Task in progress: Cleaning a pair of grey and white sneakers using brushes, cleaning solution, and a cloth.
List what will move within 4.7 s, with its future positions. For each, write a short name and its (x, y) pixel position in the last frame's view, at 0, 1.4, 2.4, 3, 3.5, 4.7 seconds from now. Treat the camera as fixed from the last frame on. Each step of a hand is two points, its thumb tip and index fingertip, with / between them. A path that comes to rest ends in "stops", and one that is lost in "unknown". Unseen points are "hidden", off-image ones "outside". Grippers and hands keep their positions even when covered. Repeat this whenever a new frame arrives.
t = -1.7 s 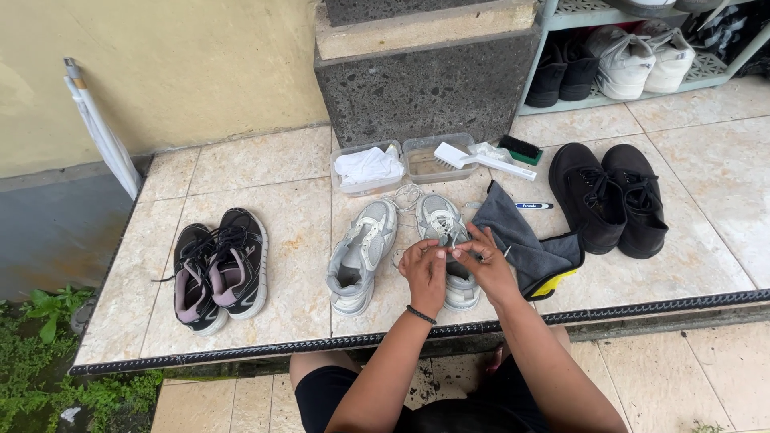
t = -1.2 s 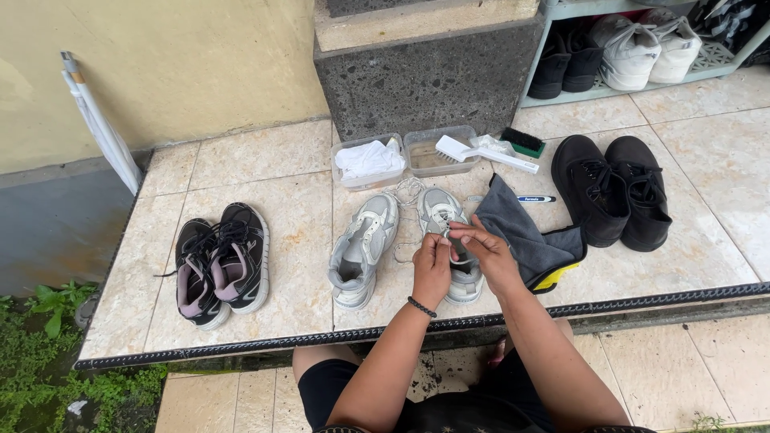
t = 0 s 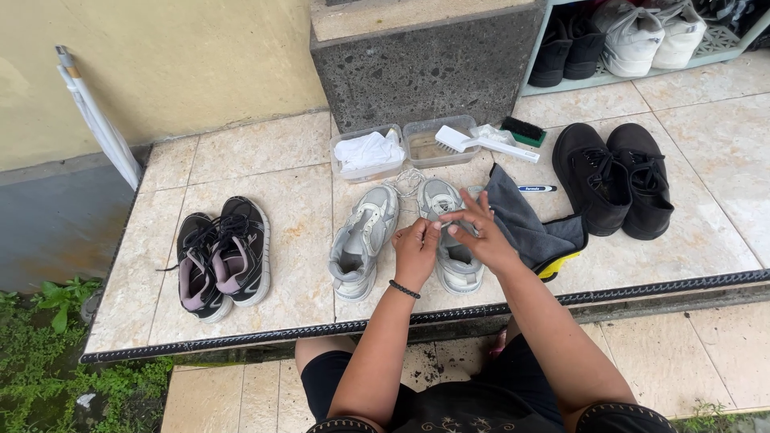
left hand: (437, 222)/(435, 238) (448, 229)/(439, 242) (430, 234)/(427, 227) (429, 224)/(430, 216) (432, 239)/(438, 230) (435, 237)/(429, 235)
right hand: (448, 228)/(441, 215) (465, 217)/(463, 212) (458, 216)/(459, 212) (464, 218)/(464, 214) (458, 242)/(462, 237) (451, 230)/(453, 218)

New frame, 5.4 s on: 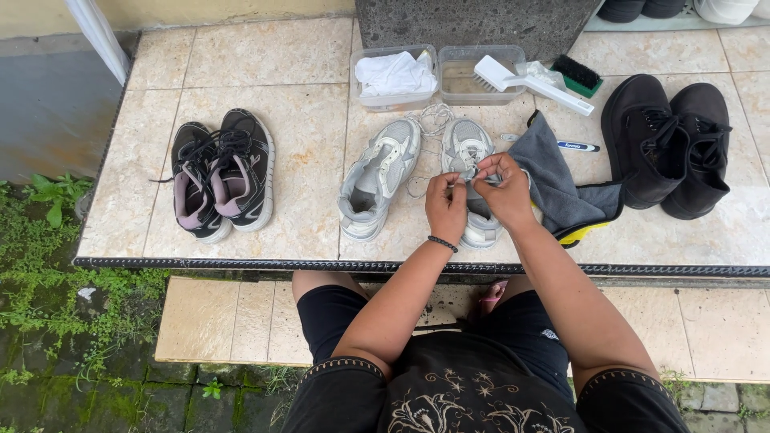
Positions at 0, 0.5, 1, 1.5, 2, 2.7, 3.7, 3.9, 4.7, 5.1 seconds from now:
left hand: (458, 179)/(461, 179) (454, 176)/(464, 175) (464, 174)/(463, 173) (458, 172)/(458, 175) (464, 174)/(462, 174) (446, 179)/(446, 176) (431, 179)/(438, 181) (444, 180)/(442, 163) (453, 179)/(460, 175) (452, 179)/(461, 175)
right hand: (475, 183)/(480, 166) (472, 184)/(478, 168) (469, 184)/(475, 170) (469, 183)/(470, 170) (468, 182)/(466, 168) stops

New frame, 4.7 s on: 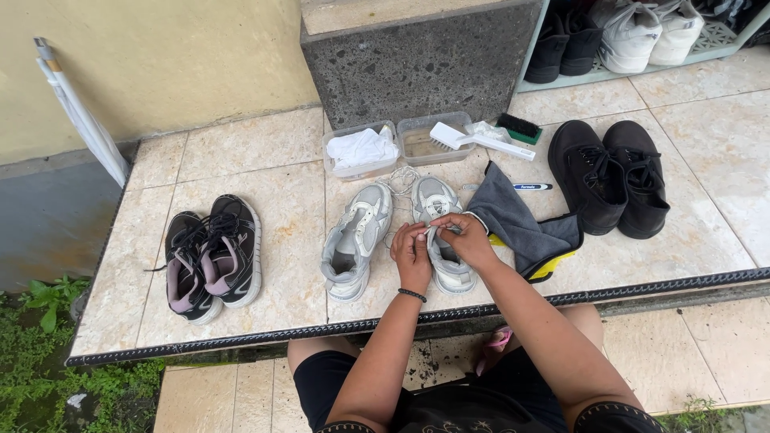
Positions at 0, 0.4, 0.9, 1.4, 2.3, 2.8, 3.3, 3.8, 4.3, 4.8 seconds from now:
left hand: (421, 233)/(428, 228) (421, 233)/(428, 228) (423, 232)/(429, 227) (422, 231)/(428, 225) (411, 234)/(419, 233) (417, 233)/(424, 229) (420, 231)/(424, 226) (412, 234)/(407, 225) (424, 232)/(426, 230) (415, 237)/(420, 235)

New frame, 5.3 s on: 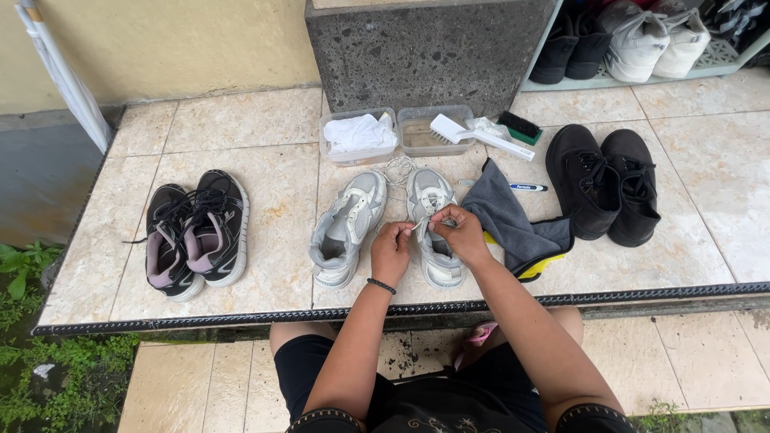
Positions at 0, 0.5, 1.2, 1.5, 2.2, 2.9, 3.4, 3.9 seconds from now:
left hand: (406, 228)/(412, 226) (414, 228)/(409, 218) (406, 237)/(404, 233) (416, 225)/(419, 224) (401, 239)/(404, 240) (415, 230)/(417, 227) (418, 229)/(419, 225) (432, 235)/(420, 229)
right hand: (428, 226)/(430, 219) (428, 226)/(430, 218) (431, 226)/(433, 220) (430, 227)/(432, 220) (432, 224)/(435, 219) (472, 223)/(473, 211) (448, 226)/(454, 222) (439, 195)/(444, 190)

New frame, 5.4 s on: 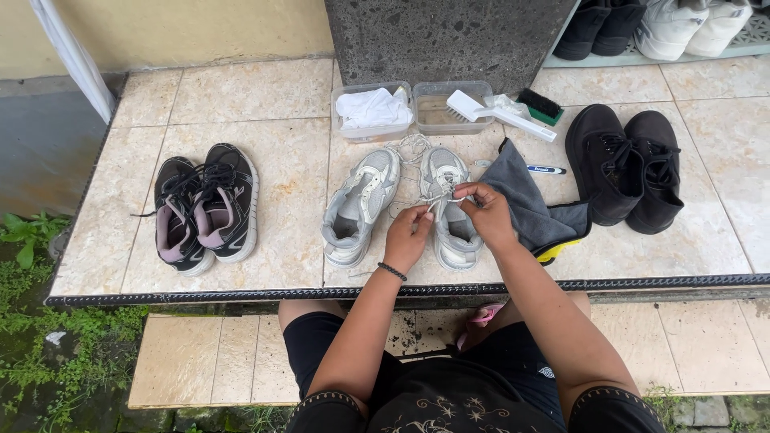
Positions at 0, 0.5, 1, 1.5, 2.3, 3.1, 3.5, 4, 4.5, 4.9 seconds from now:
white shoelace: (443, 198) (443, 196) (448, 196) (447, 194) (460, 186) (466, 182) (461, 183) (459, 189) stops
left hand: (429, 214)/(430, 209) (415, 208)/(419, 208) (434, 206)/(435, 202) (432, 202)/(433, 195) (455, 190)/(460, 182) (448, 193)/(456, 182) (459, 189)/(458, 171) (441, 194)/(445, 194) (415, 199)/(412, 192) (451, 200)/(446, 194)
right hand: (456, 201)/(456, 195) (459, 200)/(462, 188) (460, 200)/(456, 189) (460, 200)/(454, 192) (468, 187)/(460, 185) (497, 157)/(484, 160) (471, 169)/(462, 167) (480, 174)/(471, 181) (506, 170)/(495, 171) (454, 192)/(448, 196)

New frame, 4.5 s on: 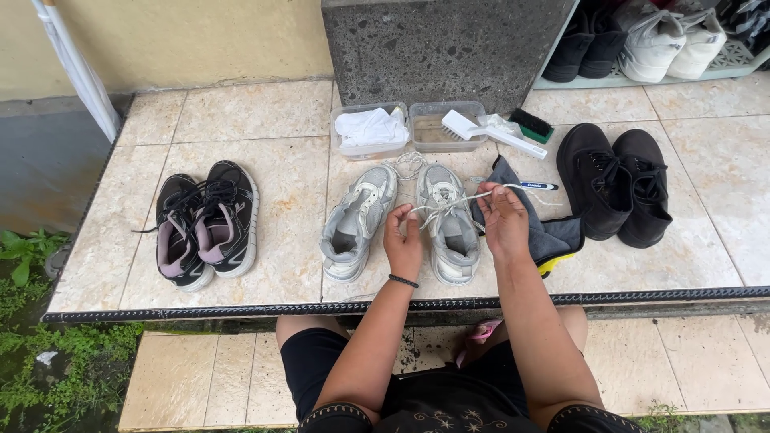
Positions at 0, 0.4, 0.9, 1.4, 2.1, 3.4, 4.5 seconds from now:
left hand: (412, 215)/(409, 208) (448, 215)/(443, 210) (424, 216)/(424, 217) (421, 217)/(410, 205) (419, 217)/(420, 216) (456, 213)/(454, 214) (456, 217)/(450, 218)
right hand: (500, 186)/(490, 187) (450, 207)/(444, 211) (489, 197)/(482, 197) (480, 205)/(478, 200) (454, 221)/(467, 198) (473, 210)/(468, 208) (464, 214)/(466, 209)

